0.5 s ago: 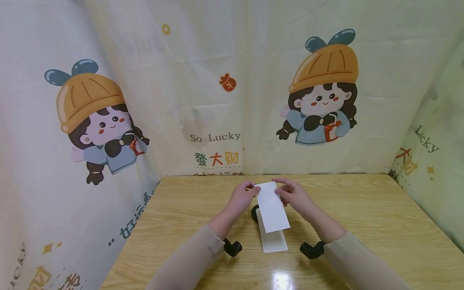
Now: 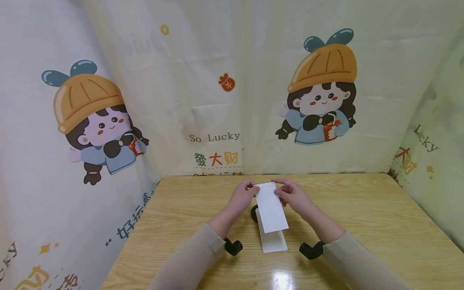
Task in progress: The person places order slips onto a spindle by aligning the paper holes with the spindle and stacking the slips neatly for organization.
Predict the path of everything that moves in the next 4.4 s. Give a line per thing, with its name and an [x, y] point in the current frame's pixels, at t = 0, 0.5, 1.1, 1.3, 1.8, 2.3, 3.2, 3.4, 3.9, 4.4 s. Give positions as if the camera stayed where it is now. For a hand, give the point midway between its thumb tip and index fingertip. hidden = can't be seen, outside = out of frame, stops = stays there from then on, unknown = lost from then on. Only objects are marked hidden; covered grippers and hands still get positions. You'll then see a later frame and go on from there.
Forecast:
white paper order slip: [271, 207] [270, 207] [269, 208] [269, 209] [269, 212] [268, 215] [270, 222] [271, 223] [271, 228] [271, 230]
left hand: [259, 190] [257, 189] [257, 190] [257, 190] [257, 193] [258, 196] [257, 204] [258, 206] [257, 212] [257, 215]
right hand: [274, 187] [273, 188] [273, 188] [272, 190] [272, 193] [272, 196] [273, 204] [273, 204] [273, 208] [273, 212]

